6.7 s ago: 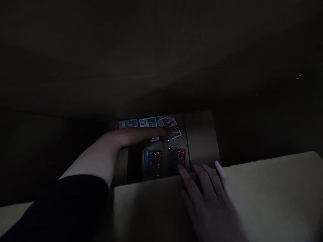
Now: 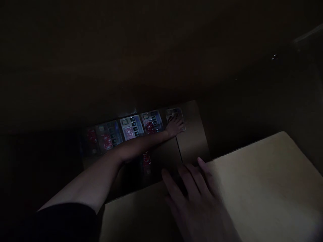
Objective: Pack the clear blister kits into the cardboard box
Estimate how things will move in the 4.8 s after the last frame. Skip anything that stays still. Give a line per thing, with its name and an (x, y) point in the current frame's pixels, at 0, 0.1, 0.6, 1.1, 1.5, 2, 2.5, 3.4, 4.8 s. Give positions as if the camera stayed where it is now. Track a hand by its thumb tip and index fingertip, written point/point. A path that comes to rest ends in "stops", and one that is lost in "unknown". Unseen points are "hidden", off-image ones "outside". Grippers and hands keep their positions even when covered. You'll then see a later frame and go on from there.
clear blister kit with red and green parts: (142, 164) (142, 164) (142, 164) (142, 164) (142, 164) (142, 164) (142, 164) (142, 164) (134, 162)
large open cardboard box: (150, 145) (150, 145) (150, 145) (150, 145) (148, 166) (148, 155) (151, 154) (150, 150) (142, 155)
left hand: (182, 131)/(186, 124) (181, 135)/(186, 127) (175, 140)/(177, 128) unknown

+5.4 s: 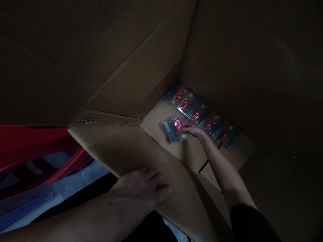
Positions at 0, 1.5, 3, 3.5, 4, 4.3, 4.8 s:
clear blister kit with red and green parts: (175, 129) (165, 110) stops
left hand: (155, 193)/(165, 192) (146, 208)/(168, 193) unknown
right hand: (177, 132)/(180, 130) (165, 135)/(160, 129) unknown

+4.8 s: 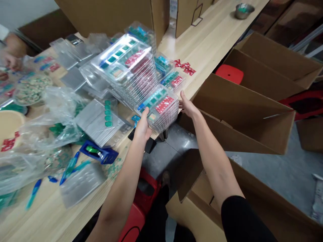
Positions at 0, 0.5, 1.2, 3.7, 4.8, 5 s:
stack of clear blister kits: (160, 109) (160, 108) (160, 112) (191, 190) (181, 190) (181, 191)
left hand: (148, 107)/(156, 108) (148, 107)/(155, 109) (150, 114)/(157, 115) (191, 197)/(190, 183) (183, 189)/(183, 187) (183, 189)/(183, 187)
right hand: (179, 90)/(172, 104) (177, 83)/(163, 97) (180, 112)/(176, 121) (195, 188)/(193, 188) (189, 189)/(187, 184) (186, 194)/(185, 187)

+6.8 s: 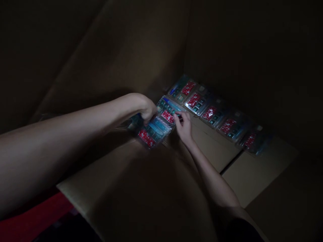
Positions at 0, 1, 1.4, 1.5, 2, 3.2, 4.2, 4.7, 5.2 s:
stack of clear blister kits: (151, 130) (150, 131) (150, 131) (152, 132) (152, 133) (156, 130) (156, 130) (158, 133) (159, 132)
clear blister kit with red and green parts: hidden (187, 115) (188, 147) (188, 147) (178, 146) stops
clear blister kit with red and green parts: (170, 112) (171, 112) (172, 113) (172, 113) (172, 113) (195, 133) (194, 131) stops
clear blister kit with red and green parts: hidden hidden hidden hidden hidden hidden (189, 125) (214, 156) hidden
left hand: (146, 125)/(152, 124) (185, 110)/(181, 108) (173, 127)/(174, 117) (163, 125)/(166, 118) (153, 126)/(155, 122) unknown
right hand: (175, 115)/(174, 114) (207, 118)/(201, 113) (198, 153)/(195, 149) (196, 154)/(193, 151) (181, 152)/(183, 158) (205, 138)/(204, 134) (209, 132)/(205, 121) (222, 157)/(223, 156) unknown

